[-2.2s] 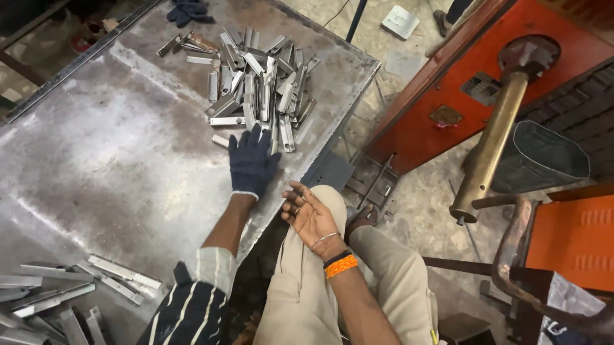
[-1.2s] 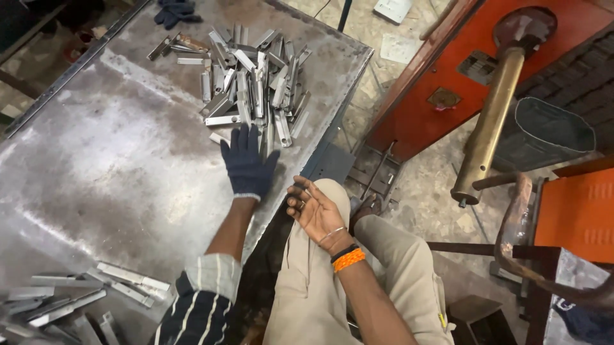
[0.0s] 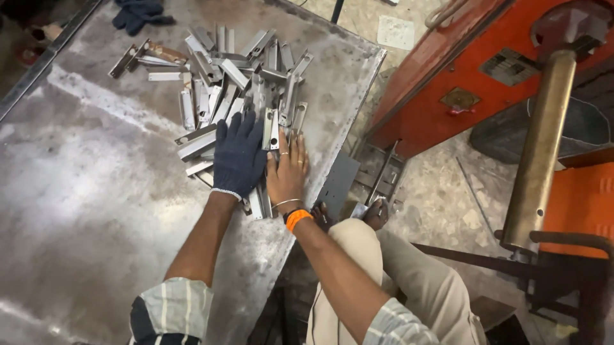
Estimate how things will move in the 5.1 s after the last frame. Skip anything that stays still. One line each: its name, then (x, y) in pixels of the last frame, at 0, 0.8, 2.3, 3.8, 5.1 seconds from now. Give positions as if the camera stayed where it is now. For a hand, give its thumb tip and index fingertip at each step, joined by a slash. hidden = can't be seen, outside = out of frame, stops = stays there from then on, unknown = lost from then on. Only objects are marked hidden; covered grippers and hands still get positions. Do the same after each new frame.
pile of short metal channels: (245, 115) (239, 137) stops
left hand: (265, 151)/(260, 120) (249, 239)/(225, 235) outside outside outside
right hand: (269, 156)/(281, 130) (324, 223)/(316, 214) outside outside outside

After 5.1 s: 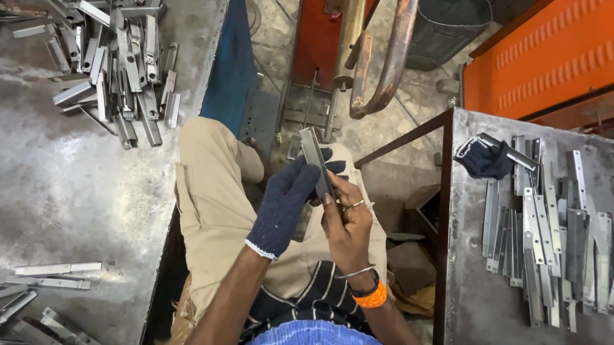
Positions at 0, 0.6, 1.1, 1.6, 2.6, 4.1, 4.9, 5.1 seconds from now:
left hand: (313, 171)/(324, 168) (316, 173)/(322, 182) (317, 175)/(324, 184) (313, 175)/(324, 181) (322, 180)/(303, 132) (307, 166)/(295, 139) (307, 167)/(310, 152) (307, 165)/(314, 150)
right hand: (326, 199)/(330, 174) (329, 200)/(333, 173) (330, 200)/(335, 173) (329, 200)/(333, 175) (329, 201)/(336, 175) (319, 209)/(325, 169) (321, 200)/(325, 176) (324, 201)/(329, 180)

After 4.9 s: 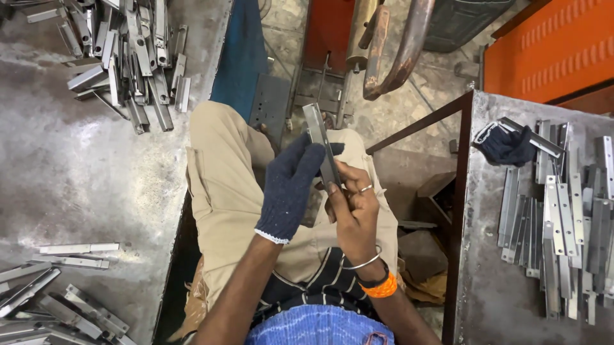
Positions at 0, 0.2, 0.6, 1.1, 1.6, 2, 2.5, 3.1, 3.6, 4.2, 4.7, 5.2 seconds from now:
long metal angle strip with holes: (323, 151) (324, 152) (321, 151) (333, 148) (329, 159) (334, 150) (336, 149) (337, 151) (335, 152) (323, 150) (380, 162) (382, 139)
left hand: (317, 151)/(320, 137) (317, 150)/(324, 135) (311, 148)/(310, 128) (329, 155)/(317, 126) (318, 144)/(318, 141) (330, 149)/(338, 141) (332, 151)/(339, 143) (334, 150)/(349, 149) (327, 149)/(346, 142) (312, 144)/(328, 150) (373, 147)/(397, 152) (378, 119)/(401, 127)
right hand: (330, 187)/(335, 162) (334, 188)/(338, 166) (333, 190)/(337, 168) (339, 184)/(346, 164) (335, 183)/(339, 167) (343, 184)/(347, 168) (345, 183)/(349, 171) (345, 183)/(349, 172) (341, 181)/(346, 172) (329, 187)/(334, 167) (377, 189)/(383, 187) (382, 163)/(387, 162)

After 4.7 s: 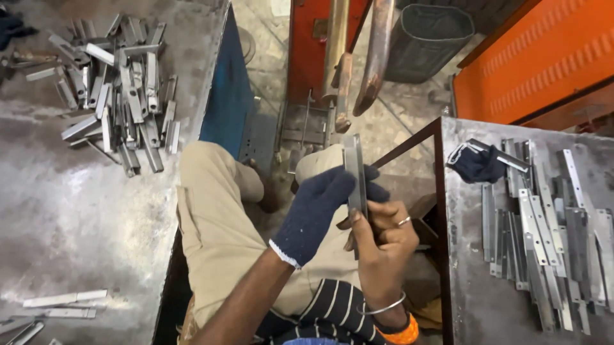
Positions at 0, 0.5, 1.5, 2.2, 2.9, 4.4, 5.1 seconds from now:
short metal channel: hidden hidden (353, 145) (353, 155) (138, 255) outside outside
long metal angle strip with holes: (356, 187) (355, 166) (352, 116) (354, 132) (128, 249) (37, 319) (37, 319)
short metal channel: hidden hidden hidden hidden hidden (166, 202) (192, 178)
left hand: (347, 174)/(370, 177) (349, 149)/(371, 154) (354, 158)/(338, 115) (349, 183)/(335, 148) (111, 252)/(127, 248) (173, 210)/(160, 217) (188, 195)/(175, 203)
right hand: (355, 213)/(361, 210) (357, 187)/(362, 186) (345, 160)/(361, 128) (350, 180)/(362, 154) (165, 253)/(162, 240) (198, 153)/(185, 158) (214, 159)/(211, 161)

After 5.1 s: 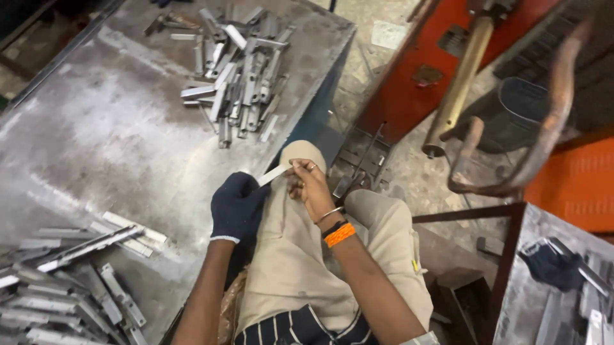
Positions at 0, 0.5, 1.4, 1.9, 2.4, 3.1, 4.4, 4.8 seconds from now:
short metal channel: (273, 174) (392, 211) (405, 244) (414, 252) (353, 204) (364, 217) hidden hidden
long metal angle strip with holes: hidden hidden (555, 335) outside (389, 270) (419, 251) (390, 216) (395, 219)
left hand: (267, 189)/(253, 192) (372, 210)/(372, 199) (406, 227)/(412, 236) (417, 234)/(425, 242) (348, 191)/(357, 187) (355, 206)/(372, 202) (381, 212)/(389, 220) (391, 219)/(403, 220)
right hand: (298, 165)/(293, 164) (405, 225)/(400, 221) (546, 336)/(559, 343) outside (415, 290)/(414, 282) (417, 254)/(407, 242) (390, 248)/(398, 231) (394, 252)/(401, 237)

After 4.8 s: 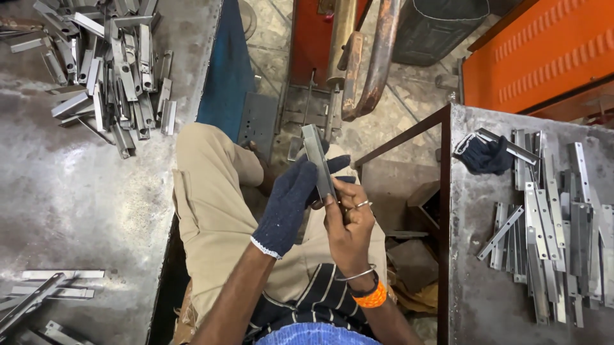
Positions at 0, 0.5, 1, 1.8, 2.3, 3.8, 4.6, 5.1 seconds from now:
long metal angle strip with holes: (319, 166) (323, 167) (325, 167) (326, 168) (325, 167) (325, 163) (349, 166) (362, 149)
left hand: (311, 168)/(327, 164) (314, 174)/(323, 168) (316, 174)/(329, 166) (318, 173)/(332, 167) (319, 168)/(335, 163) (319, 167)/(337, 166) (339, 176)/(355, 171) (353, 149)/(375, 158)
right hand: (328, 198)/(330, 181) (332, 199)/(334, 183) (331, 198)/(335, 186) (334, 200)/(337, 187) (333, 197)/(336, 185) (333, 196)/(336, 180) (352, 204)/(357, 190) (364, 186)/(371, 170)

